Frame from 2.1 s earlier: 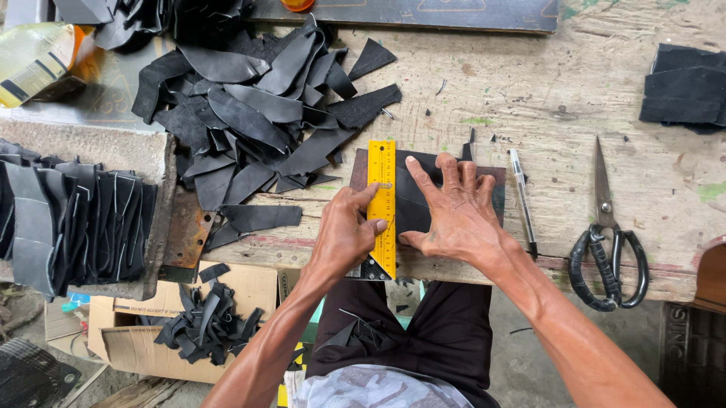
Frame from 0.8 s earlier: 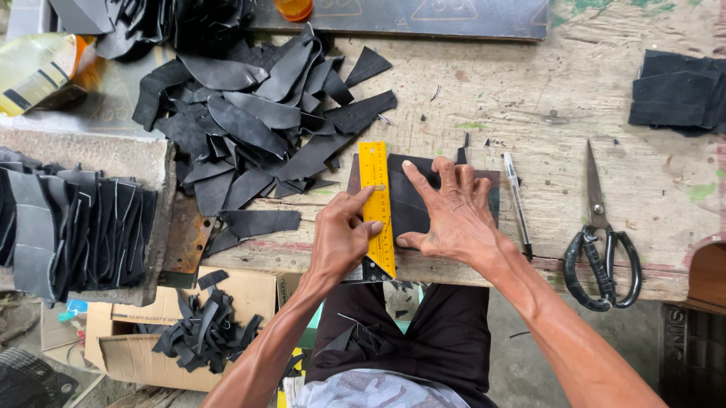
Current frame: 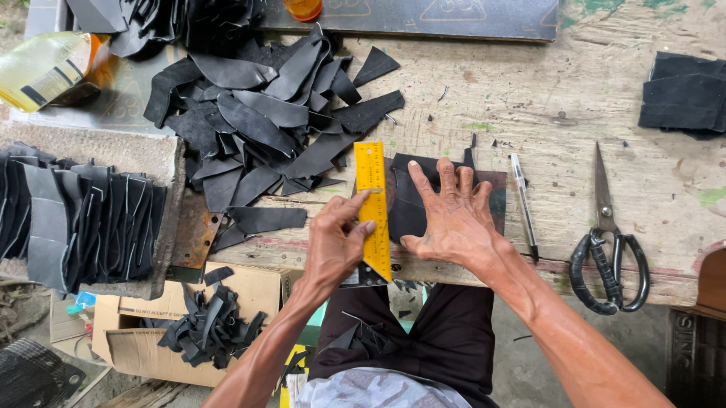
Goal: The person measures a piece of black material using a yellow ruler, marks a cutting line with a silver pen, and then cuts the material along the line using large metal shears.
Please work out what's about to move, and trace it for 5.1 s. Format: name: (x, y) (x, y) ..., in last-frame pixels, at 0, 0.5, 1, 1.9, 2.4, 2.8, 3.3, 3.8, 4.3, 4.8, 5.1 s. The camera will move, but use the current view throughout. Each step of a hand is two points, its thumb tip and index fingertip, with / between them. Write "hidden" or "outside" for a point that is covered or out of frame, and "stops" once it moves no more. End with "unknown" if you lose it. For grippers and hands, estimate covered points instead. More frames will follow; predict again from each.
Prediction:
yellow try-square ruler: (373, 211) (384, 213) stops
silver pen: (524, 205) (524, 205) (524, 205) (524, 199) (447, 191) (438, 189) (428, 198) (427, 238) (431, 265) (432, 287) (502, 279)
left hand: (371, 226)/(368, 191) (381, 224)/(379, 190) (381, 224)/(381, 191) (383, 226)/(385, 191) (384, 228)/(384, 188) (378, 227)/(385, 192) (380, 229)/(385, 190) stops
right hand: (407, 248)/(416, 166) (409, 247)/(416, 166) (410, 247)/(416, 169) (489, 196)/(491, 194) (427, 175)/(421, 167) (419, 175)/(415, 165) (410, 183)/(407, 177) (408, 218)/(405, 211) (412, 245)/(409, 237) (414, 266)/(409, 258) (469, 259)/(454, 270)

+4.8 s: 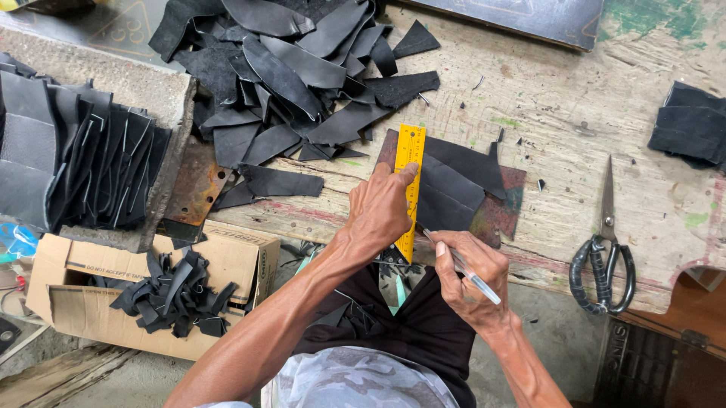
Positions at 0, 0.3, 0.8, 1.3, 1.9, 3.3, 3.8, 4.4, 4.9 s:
yellow try-square ruler: (406, 193) (409, 193) (389, 192) (370, 184) (448, 197) (455, 198) stops
silver pen: (461, 265) (531, 263) (478, 251) (440, 272) (459, 279) (462, 277) (513, 291) (545, 295) (565, 262)
left hand: (398, 205)/(412, 163) (403, 204)/(415, 165) (385, 202)/(397, 165) (363, 197)/(379, 165) (438, 198)/(461, 170) (444, 201)/(464, 172) stops
right hand: (443, 243)/(437, 235) (498, 242)/(482, 251) (472, 260)/(451, 230) (460, 289)/(448, 227) (465, 290)/(470, 227) (469, 291)/(476, 230) (507, 283)/(500, 262) (542, 280)/(513, 265) (558, 238)/(536, 219)

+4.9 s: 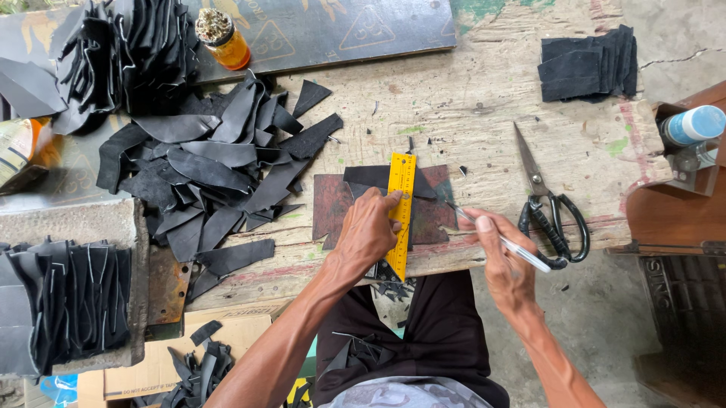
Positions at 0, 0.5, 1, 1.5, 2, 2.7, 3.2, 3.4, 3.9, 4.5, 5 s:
yellow try-square ruler: (399, 215) (399, 216) (399, 216) (399, 217) (399, 216) (400, 217) (400, 216) (401, 215) (401, 215) (277, 258) (269, 266)
silver pen: (501, 239) (460, 200) (452, 197) (450, 194) (446, 222) (448, 227) (449, 253) (444, 272) (479, 265) (474, 215) (474, 215)
left hand: (392, 222)/(397, 192) (394, 222)/(399, 191) (393, 224)/(400, 192) (395, 226)/(400, 194) (393, 227)/(401, 194) (393, 228)/(401, 194) (396, 226)/(403, 193) (396, 224)/(404, 195) (400, 224)/(406, 189) (279, 267)/(272, 239) (363, 244)/(338, 211)
right hand: (482, 220)/(465, 208) (442, 185)/(434, 176) (435, 184)/(428, 174) (434, 182)/(429, 173) (433, 208)/(427, 202) (435, 212)/(430, 204) (436, 236)/(429, 226) (434, 255)/(427, 243) (451, 250)/(446, 253) (442, 228)/(449, 223) (393, 234)/(429, 174)

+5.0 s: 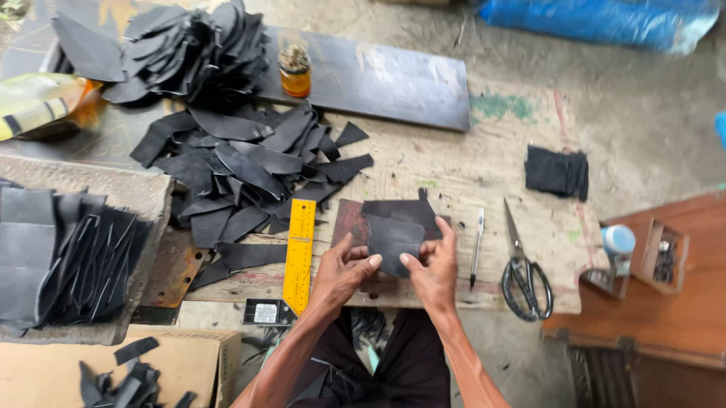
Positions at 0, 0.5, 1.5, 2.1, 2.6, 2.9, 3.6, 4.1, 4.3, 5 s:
large black-handled metal shears: (520, 257) (520, 257) (458, 327) (418, 329) stops
black leather piece with a rounded end: (397, 235) (383, 247) (362, 242) (366, 241) (369, 239) (370, 239) (370, 238) (371, 237) (369, 237) (359, 244)
left hand: (377, 259)/(349, 233) (387, 272)/(399, 244) (364, 268)/(362, 246) (369, 270)/(353, 248) (372, 269)/(346, 252) (373, 270)/(356, 248) (372, 265)/(355, 247) (374, 266)/(352, 250) (373, 266)/(358, 246) (360, 256)/(368, 255)
right hand: (400, 258)/(437, 218) (497, 278)/(512, 253) (430, 363)/(439, 360) (393, 345)/(409, 340) (393, 342)/(408, 340) (402, 344)/(412, 341) (410, 347)/(415, 347) (410, 345)/(417, 354) (410, 343)/(417, 355) (399, 343)/(412, 353)

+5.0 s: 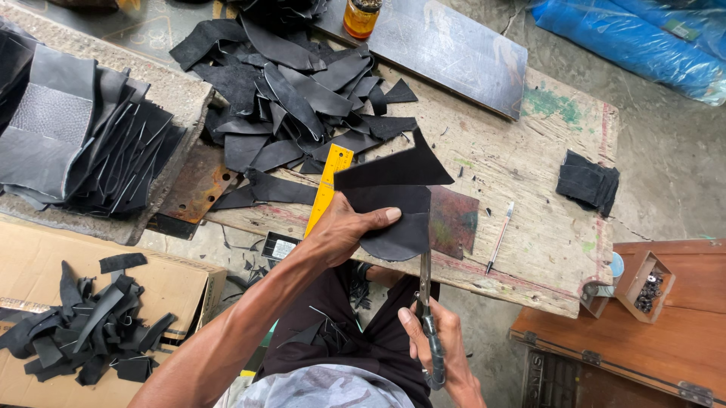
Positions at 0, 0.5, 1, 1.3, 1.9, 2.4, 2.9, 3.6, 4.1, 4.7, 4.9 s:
large black-handled metal shears: (425, 297) (433, 292) (434, 290) (434, 291) (432, 295) (433, 294) (438, 286) (433, 287) (431, 287) (440, 281) (440, 280)
black leather piece with a rounded end: (391, 203) (404, 221) (404, 222) (404, 223) (401, 226) (403, 235) (408, 239) (403, 240) (402, 242) (407, 259) (407, 258)
left hand: (396, 214)/(398, 216) (408, 228)/(398, 243) (404, 232)/(388, 252) (403, 231)/(385, 252) (397, 231)/(390, 233) (403, 230)/(390, 244) (404, 231)/(404, 228) (406, 232)/(404, 226) (406, 230)/(405, 238) (405, 241)/(385, 237) (401, 240)/(378, 237)
right hand: (402, 311)/(409, 323) (410, 304)/(415, 310) (417, 315)/(416, 316) (415, 311)/(415, 320) (408, 311)/(413, 326) (408, 305)/(412, 315) (419, 308)/(418, 308) (416, 307)/(418, 319) (410, 304)/(412, 319) (416, 303)/(417, 292) (416, 301)/(417, 298)

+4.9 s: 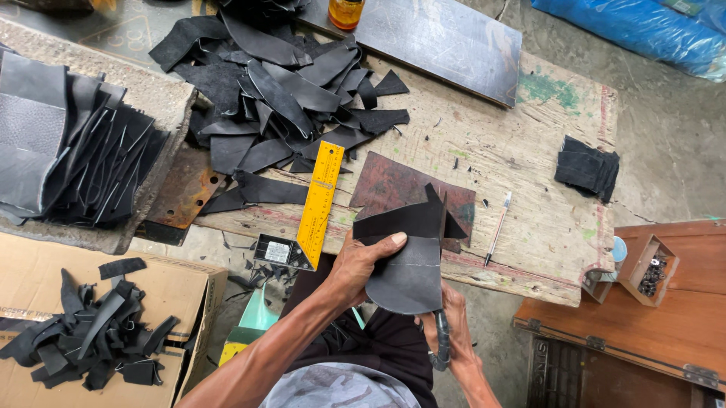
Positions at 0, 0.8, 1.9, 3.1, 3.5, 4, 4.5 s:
large black-handled metal shears: (439, 277) (434, 278) (491, 255) (409, 298) (461, 287) (495, 242) (477, 235)
black leather piece with a rounded end: (404, 256) (400, 254) (402, 208) (364, 207) (397, 218) (420, 254) (405, 245)
left hand: (397, 239)/(375, 235) (398, 238)/(391, 240) (320, 239)/(380, 223) (395, 239)/(395, 243) (383, 262)/(389, 249) (379, 275)/(393, 255) (402, 265)/(406, 250)
right hand: (415, 299)/(416, 296) (414, 301)/(412, 305) (447, 250)/(443, 258) (387, 316)/(391, 323) (430, 298)/(425, 304) (457, 252)/(461, 255) (451, 240)/(465, 252)

